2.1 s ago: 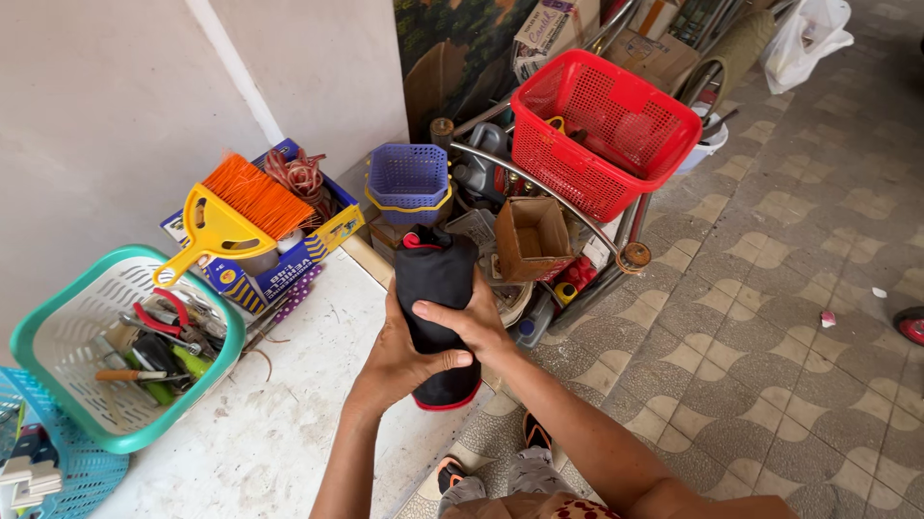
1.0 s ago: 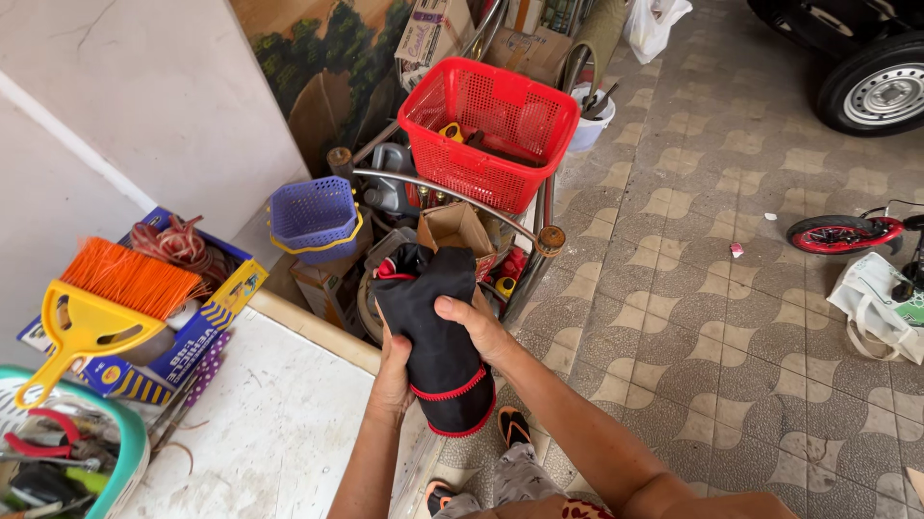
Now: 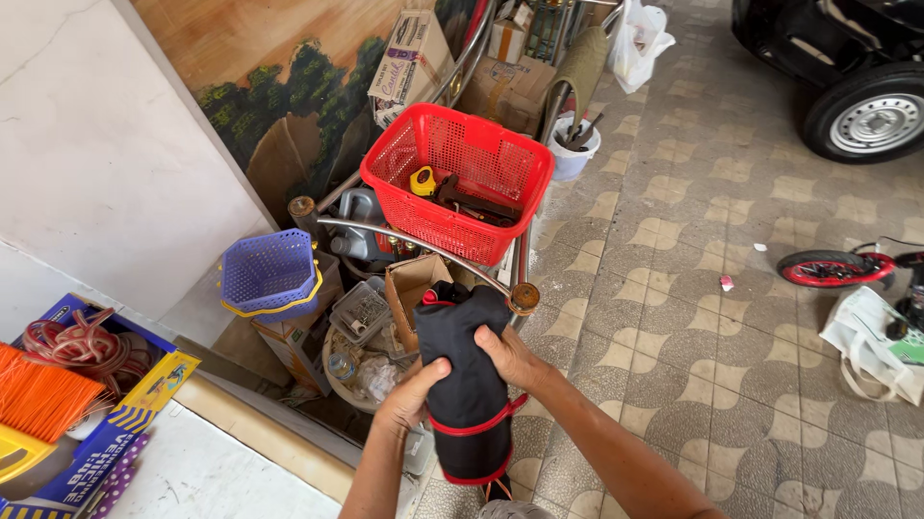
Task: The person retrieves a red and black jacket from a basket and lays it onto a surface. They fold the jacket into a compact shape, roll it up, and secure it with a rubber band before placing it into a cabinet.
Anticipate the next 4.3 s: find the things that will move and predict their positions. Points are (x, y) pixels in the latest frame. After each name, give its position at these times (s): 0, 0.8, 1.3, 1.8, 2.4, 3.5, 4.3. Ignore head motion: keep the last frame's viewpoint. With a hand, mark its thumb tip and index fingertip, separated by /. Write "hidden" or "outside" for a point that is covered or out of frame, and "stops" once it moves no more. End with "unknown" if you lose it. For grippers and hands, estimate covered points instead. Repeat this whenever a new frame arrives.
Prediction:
rolled black and red jacket: (466, 383) (458, 323) (459, 344) (460, 345) (473, 365) (482, 376) (478, 382)
left hand: (442, 362)/(451, 344) (459, 314)/(436, 299) (447, 345)/(437, 327) (449, 335)/(441, 326) (463, 348)/(456, 343) (473, 354)/(462, 355) (467, 361)/(458, 364)
right hand: (478, 332)/(461, 314) (457, 354)/(474, 283) (469, 356)/(458, 305) (499, 326)/(496, 319) (531, 326)/(528, 326) (526, 331)/(529, 337) (545, 327)/(543, 330)

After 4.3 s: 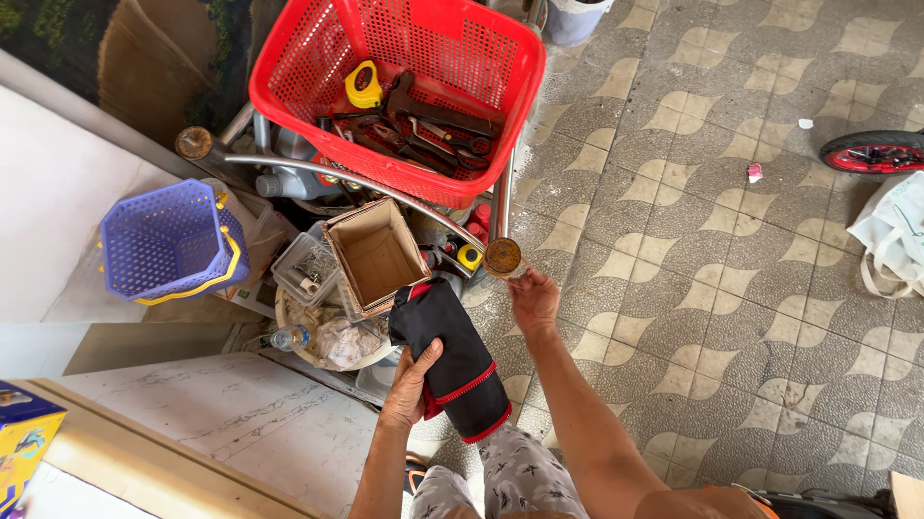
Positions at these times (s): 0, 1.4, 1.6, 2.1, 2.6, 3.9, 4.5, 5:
rolled black and red jacket: (452, 359) (439, 371) (441, 371) (393, 405) outside (410, 427) (589, 368) (665, 284)
tan rubber band: (514, 277) (484, 294) (450, 317) (393, 395) outside (401, 399) (583, 337) (671, 233)
left hand: (436, 344)/(431, 330) (401, 360)/(421, 341) (393, 362)/(424, 339) (357, 405)/(377, 364) outside/(347, 457) (277, 402)/(301, 395) (600, 360)/(566, 311) (632, 245)/(667, 246)
right hand: (536, 270)/(533, 275) (482, 288)/(466, 263) (463, 302)/(446, 283) (414, 389)/(384, 319) outside/(212, 509) (423, 428)/(419, 367) (623, 342)/(619, 287) (713, 282)/(699, 269)

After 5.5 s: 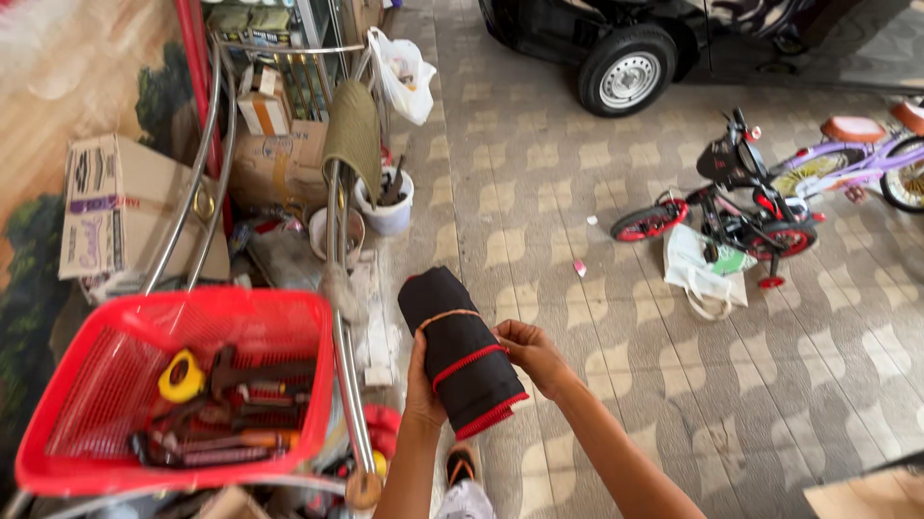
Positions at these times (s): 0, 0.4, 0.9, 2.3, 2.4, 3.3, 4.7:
rolled black and red jacket: (461, 350) (432, 269) (450, 214) (494, 48) (492, 39) outside outside
tan rubber band: (449, 313) (420, 236) (439, 187) (486, 34) (483, 24) outside outside
left hand: (414, 334)/(455, 324) (384, 248)/(442, 239) (411, 199)/(446, 195) (493, 37)/(474, 55) (494, 30)/(473, 45) outside outside/(309, 5)
right hand: (493, 338)/(490, 341) (499, 275)/(498, 278) (524, 246)/(521, 242) (510, 49)/(504, 39) (508, 37)/(501, 26) outside outside

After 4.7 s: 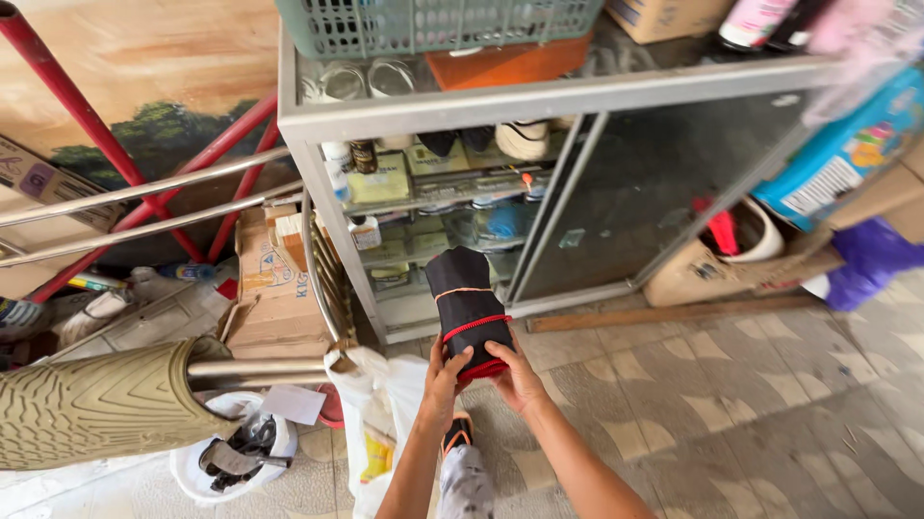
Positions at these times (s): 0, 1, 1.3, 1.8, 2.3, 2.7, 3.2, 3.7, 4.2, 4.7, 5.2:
rolled black and red jacket: (471, 314) (441, 249) (418, 239) hidden hidden hidden hidden hidden hidden hidden hidden
tan rubber band: (463, 290) (436, 237) hidden hidden hidden hidden hidden hidden hidden hidden hidden
left hand: (466, 349)/(446, 330) (439, 271)/(421, 263) (413, 252)/(390, 244) (399, 240)/(384, 233) (418, 270)/(414, 261) (456, 227)/(454, 219) (459, 175)/(460, 168) outside outside outside outside
right hand: (490, 344)/(491, 320) (458, 276)/(463, 254) (425, 245)/(430, 230) (385, 206)/(387, 198) (418, 263)/(422, 247) (461, 228)/(460, 220) (480, 173)/(480, 172) outside outside outside unknown

